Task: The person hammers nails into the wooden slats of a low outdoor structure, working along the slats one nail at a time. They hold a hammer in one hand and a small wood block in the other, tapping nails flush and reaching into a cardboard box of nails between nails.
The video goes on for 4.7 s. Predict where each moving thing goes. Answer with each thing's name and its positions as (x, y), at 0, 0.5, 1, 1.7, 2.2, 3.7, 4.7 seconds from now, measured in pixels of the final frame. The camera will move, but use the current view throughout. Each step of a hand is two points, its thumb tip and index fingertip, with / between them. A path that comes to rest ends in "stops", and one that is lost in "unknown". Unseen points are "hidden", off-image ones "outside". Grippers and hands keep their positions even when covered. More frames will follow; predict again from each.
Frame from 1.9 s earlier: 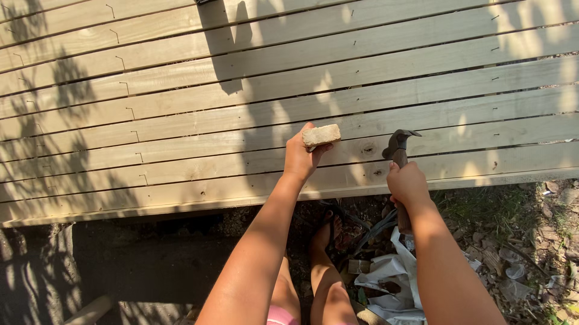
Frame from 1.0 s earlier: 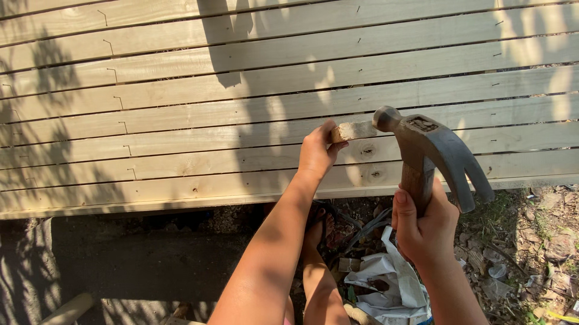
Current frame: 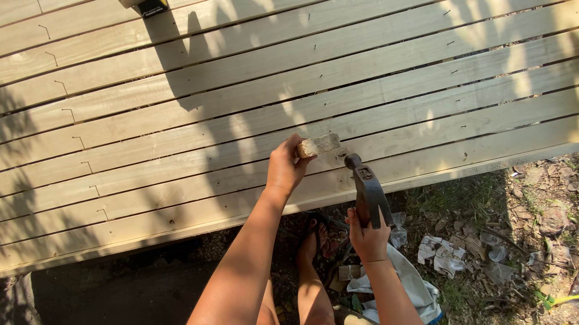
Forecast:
claw hammer with wooden handle: (367, 191) (346, 188) (348, 188) (361, 185) (373, 173) (361, 170) (353, 171)
wedge-shaped wood block: (318, 146) (317, 155) (317, 152) (318, 155) (321, 150) (299, 114) (280, 174)
left hand: (314, 153)/(305, 145) (303, 158)/(302, 146) (305, 157)/(303, 145) (306, 158)/(303, 147) (306, 156)/(304, 145) (303, 123)/(290, 113) (286, 168)/(281, 163)
right hand: (352, 212)/(357, 200) (336, 201)/(345, 207) (337, 200)/(346, 205) (346, 198)/(355, 197) (352, 185)/(361, 178) (351, 173)/(350, 184) (343, 182)/(352, 193)

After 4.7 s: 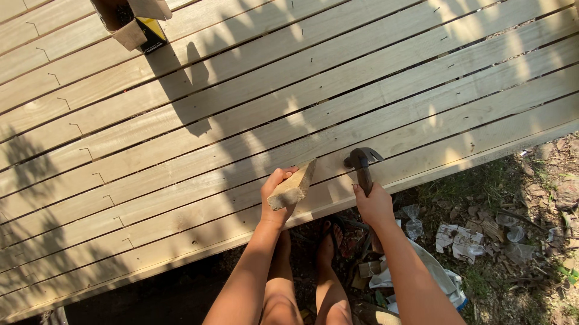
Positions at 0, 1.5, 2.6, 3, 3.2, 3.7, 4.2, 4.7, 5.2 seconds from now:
claw hammer with wooden handle: (364, 175) (339, 210) (356, 163) (374, 161) (354, 145) (364, 146) (370, 132) (371, 130) (375, 127)
wedge-shaped wood block: (293, 188) (309, 173) (317, 176) (316, 173) (312, 167) (309, 166) (301, 190) (276, 143) (276, 143)
left hand: (298, 181)/(293, 178) (313, 177)/(304, 165) (316, 179)/(306, 169) (311, 176)/(304, 166) (305, 170)/(301, 162) (310, 169)/(301, 164) (306, 184)/(301, 168) (284, 139)/(279, 127) (292, 143)/(284, 133)
right hand: (355, 187)/(365, 196) (334, 241)/(346, 234) (347, 171)/(353, 166) (353, 162)/(361, 157) (350, 160)/(359, 164) (357, 151)/(359, 162) (365, 143)/(377, 157) (365, 140)/(375, 157) (368, 138)/(380, 154)

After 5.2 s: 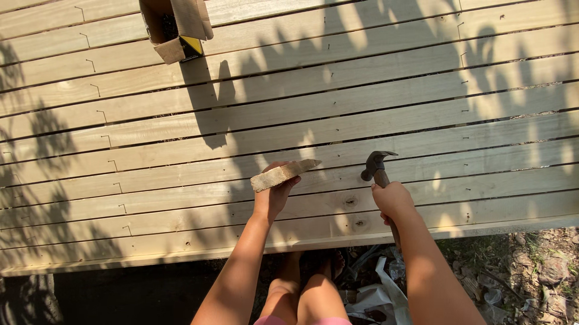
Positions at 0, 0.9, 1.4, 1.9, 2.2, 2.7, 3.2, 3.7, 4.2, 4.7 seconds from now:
claw hammer with wooden handle: (380, 177) (373, 192) (341, 229) (384, 206) (376, 188) (384, 182) (352, 177) (357, 171) (375, 163) (372, 164)
wedge-shaped wood block: (283, 173) (305, 186) (310, 184) (314, 190) (315, 190) (313, 188) (314, 188) (316, 188) (292, 163) (293, 157)
left hand: (299, 177)/(294, 166) (303, 187)/(304, 173) (306, 187)/(306, 172) (308, 191)/(307, 176) (308, 191)/(308, 175) (308, 190)/(306, 174) (307, 189)/(306, 175) (309, 187)/(309, 173) (298, 164)/(296, 149) (301, 155)/(298, 142)
right hand: (371, 186)/(379, 203) (366, 201)/(375, 214) (333, 251)/(340, 245) (372, 218)/(378, 225) (360, 205)/(366, 198) (363, 183)/(365, 179) (345, 179)/(355, 181) (347, 175)/(353, 187) (366, 166)/(372, 180) (364, 169)/(372, 180)

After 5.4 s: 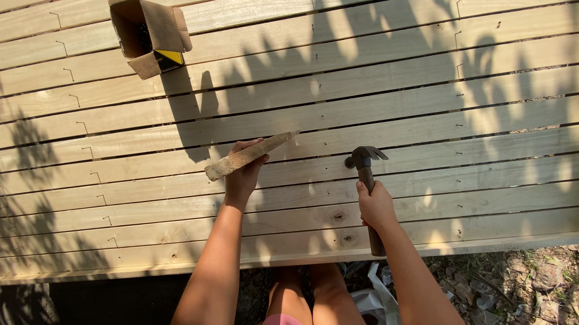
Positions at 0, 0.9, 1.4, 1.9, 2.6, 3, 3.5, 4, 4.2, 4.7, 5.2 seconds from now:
claw hammer with wooden handle: (365, 177) (315, 209) (293, 188) (350, 194) (338, 146) (341, 169) (349, 163) (345, 155) (362, 144) (343, 160) (361, 143)
wedge-shaped wood block: (249, 155) (276, 147) (277, 145) (279, 142) (288, 140) (290, 137) (294, 137) (292, 139) (291, 139) (282, 142) (278, 150)
left hand: (268, 154)/(260, 143) (275, 147)/(275, 136) (277, 144)/(275, 132) (276, 141)/(275, 130) (277, 142)/(277, 130) (279, 139)/(278, 130) (280, 140)/(279, 130) (279, 139)/(279, 130) (277, 140)/(278, 131) (275, 141)/(275, 132) (278, 149)/(275, 136)
right hand: (358, 182)/(363, 193) (309, 224)/(317, 208) (287, 208)/(302, 193) (340, 210)/(344, 207) (332, 157)/(342, 160) (336, 176)/(344, 175) (341, 169)/(347, 173) (338, 161)/(345, 172) (348, 160)/(350, 168) (340, 168)/(350, 179) (353, 146)/(361, 156)

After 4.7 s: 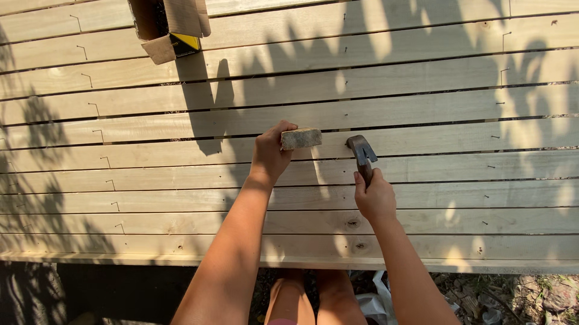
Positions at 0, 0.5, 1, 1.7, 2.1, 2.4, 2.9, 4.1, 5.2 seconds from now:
claw hammer with wooden handle: (363, 162) (385, 147) (385, 139) (392, 144) (390, 139) (346, 125) (392, 158) (397, 123) (376, 123)
wedge-shaped wood block: (300, 139) (296, 148) (283, 108) (310, 108) (304, 106) (305, 98) (312, 104) (317, 104) (279, 106)
left hand: (292, 138)/(294, 128) (295, 146)/(294, 133) (297, 106)/(292, 94) (301, 107)/(302, 94) (302, 103)/(301, 92) (308, 103)/(303, 93) (303, 107)/(301, 94) (303, 105)/(303, 94) (293, 103)/(287, 91)
right hand: (358, 171)/(368, 183) (376, 149)/(383, 160) (376, 141)/(384, 155) (383, 146)/(387, 159) (379, 154)/(379, 165) (340, 151)/(350, 142) (375, 163)/(379, 173) (372, 138)/(374, 142) (367, 126)/(373, 143)

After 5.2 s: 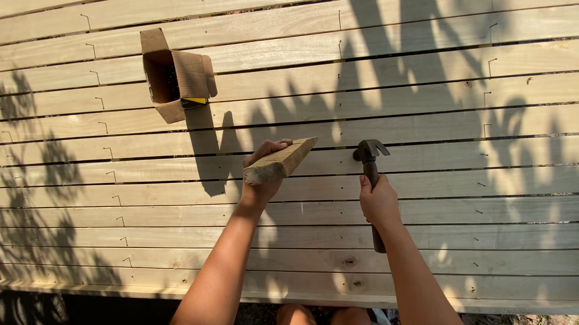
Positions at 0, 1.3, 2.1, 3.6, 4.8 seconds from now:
claw hammer with wooden handle: (370, 172) (368, 148) (366, 144) (379, 171) (378, 137)
wedge-shaped wood block: (280, 162) (313, 124) (319, 125) (324, 127) (326, 125)
left hand: (292, 158)/(287, 148) (310, 124)/(306, 113) (308, 125)/(305, 116) stops
right hand: (361, 175)/(368, 189) (365, 163)/(369, 171) (362, 164)/(367, 173) (364, 182)/(367, 175) (363, 156)/(363, 152)

